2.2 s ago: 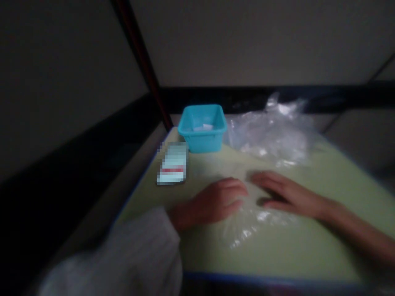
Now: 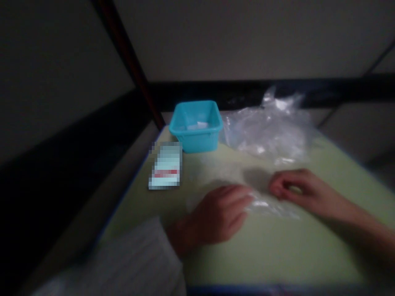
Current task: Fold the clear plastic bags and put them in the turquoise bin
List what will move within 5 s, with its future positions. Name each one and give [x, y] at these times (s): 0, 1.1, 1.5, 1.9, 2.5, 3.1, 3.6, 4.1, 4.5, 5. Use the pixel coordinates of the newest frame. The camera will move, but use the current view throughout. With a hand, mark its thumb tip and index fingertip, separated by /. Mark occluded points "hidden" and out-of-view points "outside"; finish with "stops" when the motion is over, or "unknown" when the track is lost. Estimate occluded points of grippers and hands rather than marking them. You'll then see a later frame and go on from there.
clear plastic bag: [242, 191] [244, 189] [243, 196] [240, 203] [243, 210] [247, 209] stops
left hand: [244, 215]/[254, 202] [229, 189]/[229, 168] [225, 186]/[224, 168] [214, 176]/[212, 157] [228, 189]/[234, 173] [267, 287]/[276, 242] [213, 177]/[218, 170] [242, 218]/[246, 186] [241, 213]/[246, 181] [230, 181]/[245, 191]
right hand: [272, 192]/[274, 198] [274, 197]/[260, 193] [272, 224]/[255, 214] [273, 227]/[253, 209] [275, 249]/[251, 234] [265, 184]/[252, 176] [265, 183]/[255, 173] [260, 206]/[246, 178] [262, 213]/[247, 181] [275, 274]/[282, 271]

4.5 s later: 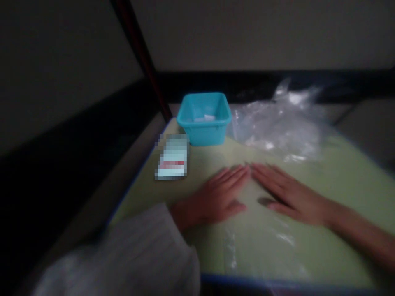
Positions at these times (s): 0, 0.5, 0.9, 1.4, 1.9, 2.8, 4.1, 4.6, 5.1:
clear plastic bag: [255, 207] [253, 207] [253, 206] [253, 204] [253, 205] [259, 184] [248, 174] [244, 173] [245, 172]
left hand: [247, 208]/[252, 176] [237, 176]/[251, 187] [234, 168]/[248, 180] [235, 174]/[248, 186] [236, 179]/[250, 190] [243, 186]/[252, 194] [227, 167]/[223, 155] [221, 169]/[219, 149] [218, 168]/[220, 151]
right hand: [268, 210]/[254, 176] [279, 270]/[286, 268] [279, 272]/[290, 275] [279, 273]/[287, 278] [297, 271]/[302, 288] [322, 169]/[288, 182] [271, 176]/[275, 159] [266, 176]/[269, 163] [267, 176]/[269, 163]

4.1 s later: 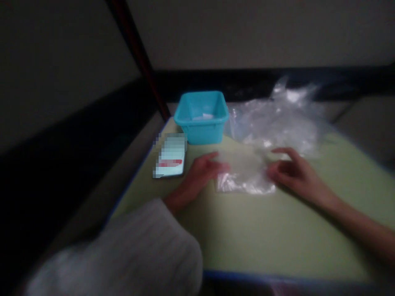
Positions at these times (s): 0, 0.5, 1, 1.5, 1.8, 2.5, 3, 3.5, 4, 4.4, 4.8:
left hand: [225, 165]/[221, 153] [219, 167]/[217, 147] [216, 166]/[218, 149] [240, 193]/[241, 169] [245, 205]/[242, 173] [244, 212]/[249, 180] [245, 216]/[252, 185] [243, 209]/[242, 173] [235, 199]/[236, 187] [234, 192]/[236, 184] [225, 178]/[227, 180]
right hand: [268, 173]/[272, 156] [264, 173]/[266, 161] [264, 173]/[266, 160] [255, 206]/[247, 170] [256, 214]/[248, 175] [279, 200]/[261, 188] [281, 204]/[262, 194] [269, 212]/[253, 180] [273, 193]/[264, 194] [273, 188]/[266, 183] [279, 176]/[275, 177]

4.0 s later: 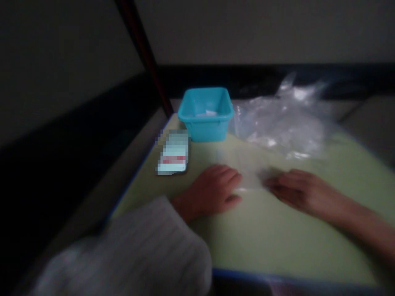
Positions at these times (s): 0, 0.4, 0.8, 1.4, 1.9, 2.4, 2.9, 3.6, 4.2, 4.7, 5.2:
clear plastic bag: [246, 169] [247, 167] [253, 169] [266, 203] [256, 187] [248, 191] stops
left hand: [238, 198]/[238, 186] [236, 191]/[238, 183] [227, 177]/[229, 179] [236, 178]/[230, 181] [233, 194]/[232, 165] [215, 160]/[215, 150] [221, 165]/[222, 159] [234, 176]/[235, 179] stops
right hand: [276, 193]/[267, 194] [276, 189]/[269, 183] [283, 176]/[279, 178] [287, 169]/[290, 177] [276, 169]/[282, 173] [283, 192]/[270, 173] [276, 214]/[261, 169] [283, 218]/[285, 225] [289, 222]/[287, 225] [286, 220]/[283, 225] [290, 221]/[282, 223]

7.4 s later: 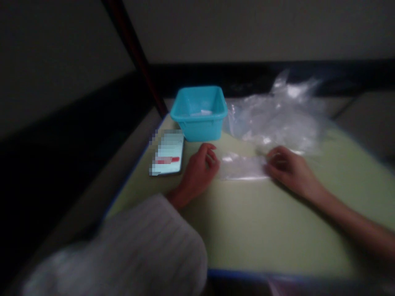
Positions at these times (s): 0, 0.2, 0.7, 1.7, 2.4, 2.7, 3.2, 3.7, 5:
left hand: [216, 162]/[216, 152] [218, 166]/[221, 156] [231, 188]/[240, 186] [252, 218]/[256, 178] [251, 221]/[260, 183] [250, 221]/[257, 179] [249, 221]/[256, 180] [244, 227]/[257, 188] [227, 171]/[228, 149]
right hand: [264, 166]/[268, 161] [265, 167]/[269, 162] [269, 168]/[264, 160] [273, 192]/[260, 187] [274, 188]/[265, 185] [271, 191]/[261, 187] [271, 191]/[264, 190] [273, 194]/[264, 189] [265, 210]/[248, 201]

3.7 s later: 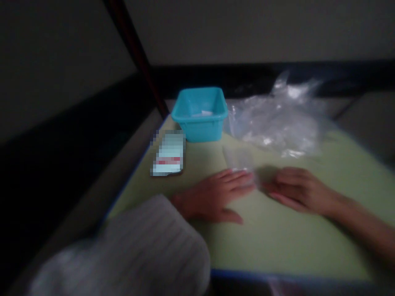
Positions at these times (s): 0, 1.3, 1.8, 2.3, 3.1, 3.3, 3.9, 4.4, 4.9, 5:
clear plastic bag: [242, 169] [242, 173] [242, 174] [242, 173] [248, 175] [247, 175] [246, 168] [245, 170] stops
left hand: [244, 227]/[257, 188] [228, 171]/[229, 150] [235, 198]/[235, 190] [236, 202]/[234, 196] [236, 188]/[236, 190] [236, 188]/[237, 193] [232, 175]/[232, 167] [232, 174]/[229, 151] [231, 174]/[227, 151] [228, 171]/[226, 150]
right hand: [273, 194]/[264, 190] [265, 210]/[249, 202] [274, 199]/[258, 196] [271, 198]/[258, 194] [264, 200]/[257, 191] [265, 194]/[255, 191] [261, 165]/[262, 162] [257, 183]/[248, 163] [248, 200]/[241, 166] [248, 200]/[241, 166]

